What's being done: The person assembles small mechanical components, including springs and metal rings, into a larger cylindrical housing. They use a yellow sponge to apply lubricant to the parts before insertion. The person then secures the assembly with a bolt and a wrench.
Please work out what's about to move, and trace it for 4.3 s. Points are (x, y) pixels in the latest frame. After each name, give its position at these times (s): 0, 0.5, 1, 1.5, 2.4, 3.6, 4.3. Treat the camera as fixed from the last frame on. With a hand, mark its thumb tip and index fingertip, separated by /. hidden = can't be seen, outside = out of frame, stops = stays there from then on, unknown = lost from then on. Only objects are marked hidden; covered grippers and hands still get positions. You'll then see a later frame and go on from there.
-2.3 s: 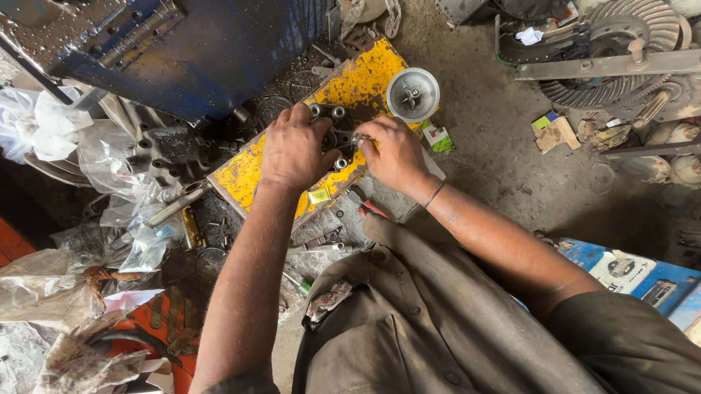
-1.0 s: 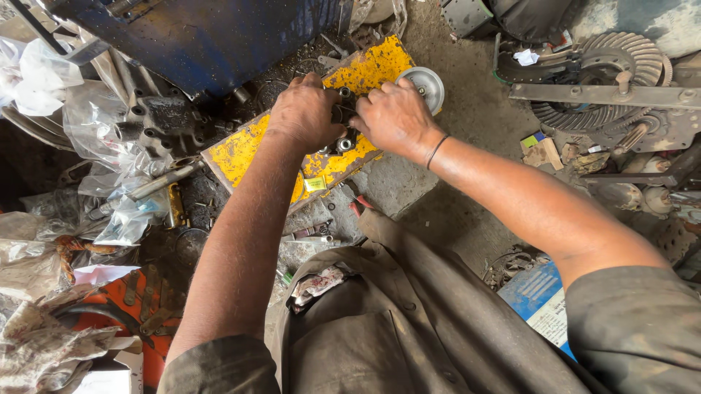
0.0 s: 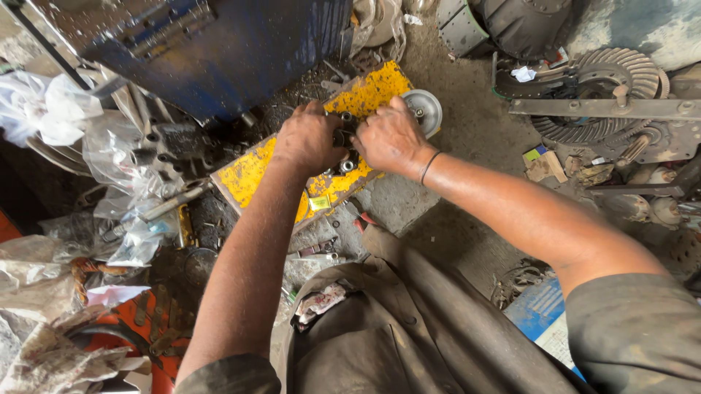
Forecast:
round metal valve housing with ports: (343, 138) (342, 138) (344, 143) (344, 140) (334, 142) (318, 154) (320, 153)
left hand: (342, 156)/(339, 129) (341, 157)/(337, 127) (344, 158)/(340, 128) (344, 157)/(340, 128) (313, 141)/(303, 114) (327, 171)/(321, 125) (327, 172)/(321, 123)
right hand: (353, 142)/(371, 140) (354, 143)/(369, 134) (354, 142)/(373, 143) (356, 138)/(372, 139) (355, 163)/(355, 148) (318, 161)/(315, 159) (322, 167)/(317, 165)

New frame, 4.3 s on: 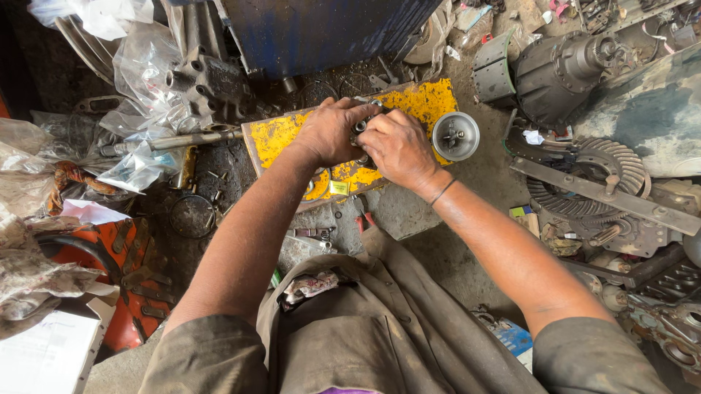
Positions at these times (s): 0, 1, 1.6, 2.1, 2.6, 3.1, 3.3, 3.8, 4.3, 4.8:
left hand: (363, 155)/(377, 106) (361, 154)/(379, 111) (366, 150)/(356, 142) (362, 149)/(359, 142) (364, 146)/(355, 137) (364, 142)/(357, 131) stops
right hand: (367, 147)/(364, 144) (384, 140)/(385, 104) (383, 140)/(382, 108) (369, 88)/(375, 102) (367, 78)/(377, 102) (364, 80)/(378, 106) stops

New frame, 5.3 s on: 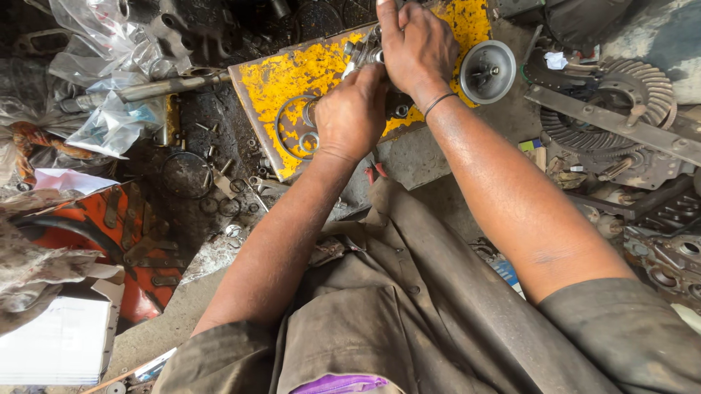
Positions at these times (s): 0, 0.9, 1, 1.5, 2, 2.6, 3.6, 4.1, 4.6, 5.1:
round metal valve housing with ports: (384, 76) (403, 71) (406, 74) (406, 74) (406, 74) (384, 84) (384, 74) stops
left hand: (385, 84)/(381, 72) (391, 86)/(377, 63) (390, 87)/(373, 63) (422, 134)/(399, 106) (394, 95)/(355, 33) (394, 89)/(348, 35) (397, 80)/(344, 42) (395, 77)/(337, 44) stops
right hand: outside/(402, 31) outside/(404, 13) outside/(423, 1) (391, 144)/(399, 126) (420, 95)/(423, 91) (389, 51)/(393, 48) (375, 35)/(396, 38) (374, 30)/(392, 41) (374, 32)/(390, 31) (371, 37)/(387, 35)

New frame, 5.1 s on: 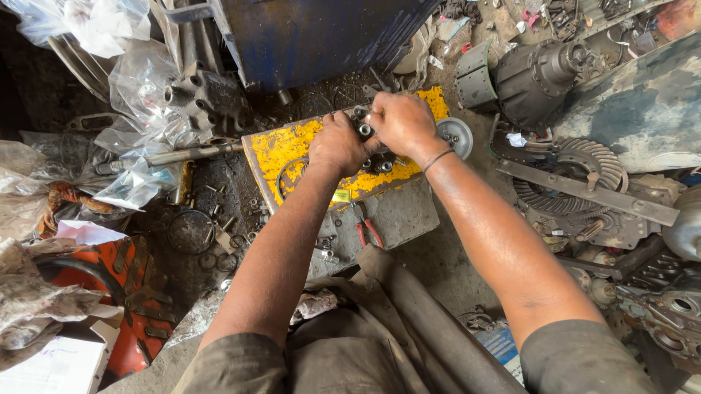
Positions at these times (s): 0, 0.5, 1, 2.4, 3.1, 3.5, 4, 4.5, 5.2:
round metal valve housing with ports: (375, 142) (375, 142) (375, 142) (363, 162) (365, 154) (365, 161) (366, 162) (362, 166) (382, 176)
left hand: (386, 141)/(337, 120) (385, 141)/(339, 120) (385, 143)/(340, 121) (369, 162)/(329, 140) (371, 155)/(332, 124) (376, 164)/(333, 133) (376, 168)/(337, 136) (374, 173)/(337, 145) (375, 184)/(336, 147)
right hand: (366, 116)/(379, 115) (364, 112)/(380, 114) (366, 110)/(379, 115) (353, 130)/(368, 134) (360, 124)/(370, 127) (363, 128)/(371, 134) (363, 133)/(371, 135) (363, 143)/(372, 139) (404, 191)/(418, 171)

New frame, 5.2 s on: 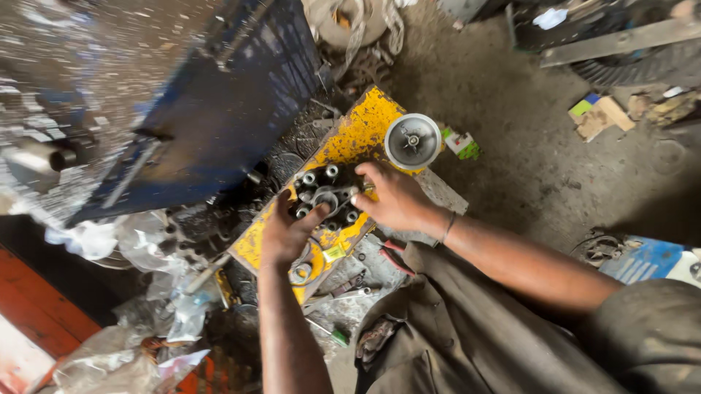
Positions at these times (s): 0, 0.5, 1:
round metal valve housing with ports: (326, 199) (335, 223) (339, 232)
left hand: (327, 209)/(287, 192) (344, 239)/(294, 223) unknown
right hand: (355, 198)/(360, 171) (371, 230)/(368, 201) (381, 258)/(375, 207)

